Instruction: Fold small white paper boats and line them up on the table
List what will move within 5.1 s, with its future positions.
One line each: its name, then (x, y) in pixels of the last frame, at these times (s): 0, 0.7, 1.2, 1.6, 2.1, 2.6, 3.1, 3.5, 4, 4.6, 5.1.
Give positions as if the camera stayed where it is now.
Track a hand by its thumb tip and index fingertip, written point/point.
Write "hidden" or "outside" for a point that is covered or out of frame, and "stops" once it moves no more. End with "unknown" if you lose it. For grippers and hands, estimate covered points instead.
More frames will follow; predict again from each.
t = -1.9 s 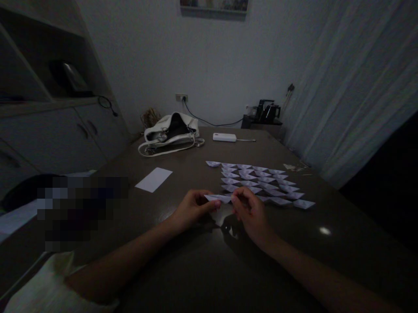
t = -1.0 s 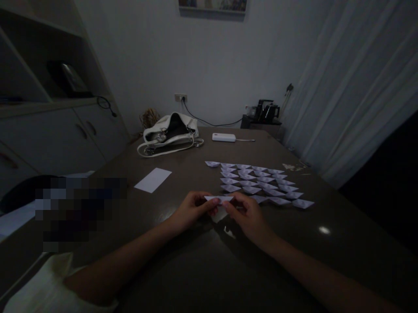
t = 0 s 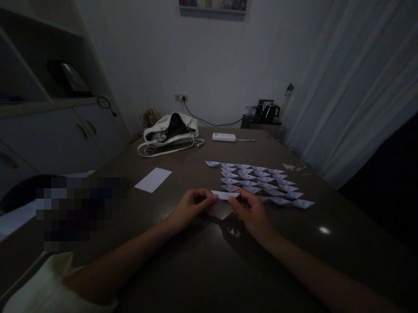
small white paper boat: (223, 196) (223, 196) (223, 197) (222, 198) (223, 202) (221, 205) (224, 201) (223, 198) (222, 202) (225, 204) (221, 205)
left hand: (220, 197)/(214, 207) (220, 197)/(214, 206) (220, 197)/(214, 206) (221, 201)/(217, 206) stops
right hand: (228, 197)/(233, 205) (227, 198)/(230, 205) (227, 198)/(230, 206) (226, 200)/(228, 206) (224, 204)/(226, 210) (220, 208)/(224, 213) (224, 205)/(228, 209) (225, 203)/(226, 207) (224, 205)/(229, 215) (221, 208)/(223, 212) (221, 206)/(220, 219)

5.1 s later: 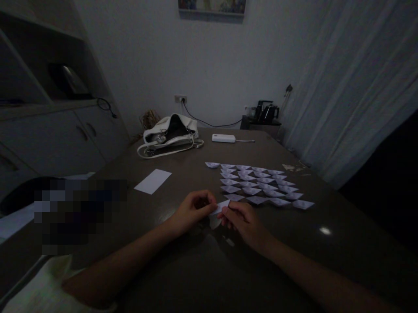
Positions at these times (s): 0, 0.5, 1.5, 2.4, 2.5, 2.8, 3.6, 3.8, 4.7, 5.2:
small white paper boat: (221, 207) (221, 206) (226, 204) (226, 207) (226, 207) (223, 213) (221, 216) (222, 217) (221, 206) (220, 205)
left hand: (221, 205)/(215, 208) (222, 207)/(219, 214) (222, 209)/(218, 217) (225, 212)/(221, 216) (224, 211)/(220, 215) (224, 211)/(220, 216) (224, 209)/(221, 213) (224, 213)/(222, 213) (223, 210)/(220, 202) (222, 211)/(220, 206)
right hand: (221, 207)/(219, 220) (227, 200)/(226, 219) (223, 206)/(222, 220) (223, 205)/(223, 229) (224, 204)/(222, 227) (225, 204)/(224, 229) (229, 200)/(228, 224) (228, 201)/(228, 223) (221, 204)/(219, 202) (221, 205)/(219, 202)

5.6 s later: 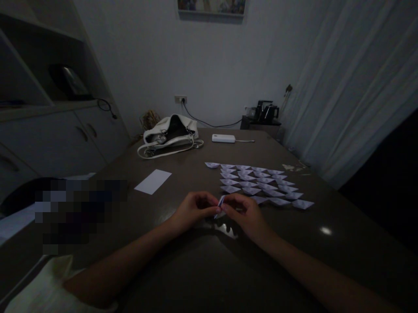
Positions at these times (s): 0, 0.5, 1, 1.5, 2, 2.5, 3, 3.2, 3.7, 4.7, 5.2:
left hand: (222, 211)/(219, 206) (222, 212)/(219, 208) (223, 212)/(219, 208) (225, 215)/(221, 214) (225, 212)/(222, 215) (224, 211)/(221, 212) (225, 215)/(221, 213) (225, 214)/(221, 213) (223, 206)/(219, 212) (217, 208)/(221, 202) (216, 205)/(217, 200)
right hand: (221, 206)/(220, 203) (222, 206)/(220, 204) (221, 206)/(222, 205) (223, 208)/(225, 212) (224, 206)/(225, 213) (220, 207)/(223, 213) (220, 207)/(224, 215) (221, 206)/(223, 215) (224, 202)/(225, 213) (225, 199)/(229, 213) (228, 197)/(222, 204)

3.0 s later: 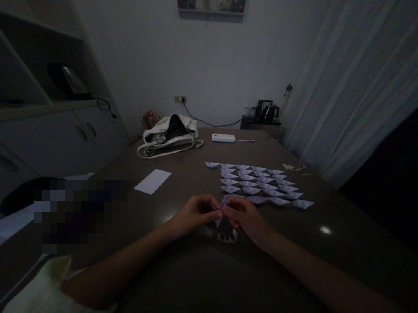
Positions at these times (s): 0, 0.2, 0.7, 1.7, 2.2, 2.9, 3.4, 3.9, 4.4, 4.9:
small white paper boat: (221, 210) (222, 209) (223, 208) (221, 205) (219, 203) (218, 203) (218, 201) (217, 201) (216, 201) (220, 201)
left hand: (225, 215)/(221, 213) (225, 215)/(221, 213) (223, 206)/(219, 212) (217, 208)/(221, 202) (215, 205)/(217, 200) (215, 203)/(218, 203) (214, 201)/(215, 201) (215, 202)/(217, 197) (213, 202)/(218, 199) (216, 204)/(218, 198)
right hand: (220, 207)/(224, 215) (221, 206)/(223, 215) (224, 202)/(225, 213) (225, 199)/(229, 213) (228, 197)/(222, 204) (224, 203)/(221, 206) (225, 201)/(226, 207) (227, 201)/(223, 203) (226, 203)/(221, 205) (226, 202)/(226, 206)

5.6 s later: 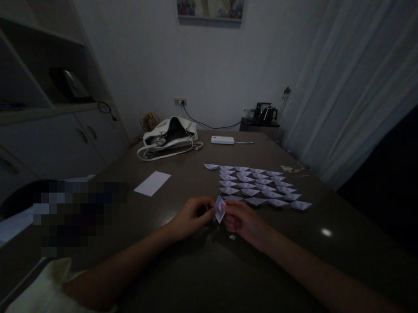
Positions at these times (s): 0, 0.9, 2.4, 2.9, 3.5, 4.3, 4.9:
left hand: (218, 210)/(219, 215) (218, 206)/(217, 207) (220, 211)/(220, 204) (219, 204)/(219, 204) stops

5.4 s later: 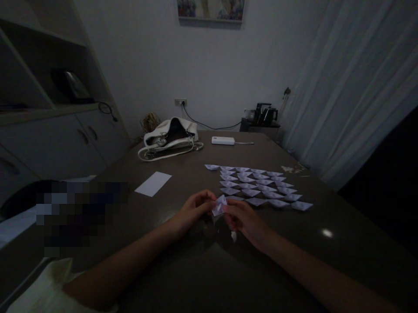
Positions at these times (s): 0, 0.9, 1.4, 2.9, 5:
small white paper boat: (219, 206) (217, 202) (219, 203) (219, 197) (213, 169)
left hand: (219, 202)/(215, 203) (219, 205)/(219, 201) (219, 208)/(221, 204) (212, 193)/(209, 196) (207, 165)/(207, 169)
right hand: (221, 206)/(224, 215) (226, 196)/(224, 208) (229, 197)/(229, 201) (232, 196)/(233, 200) unknown

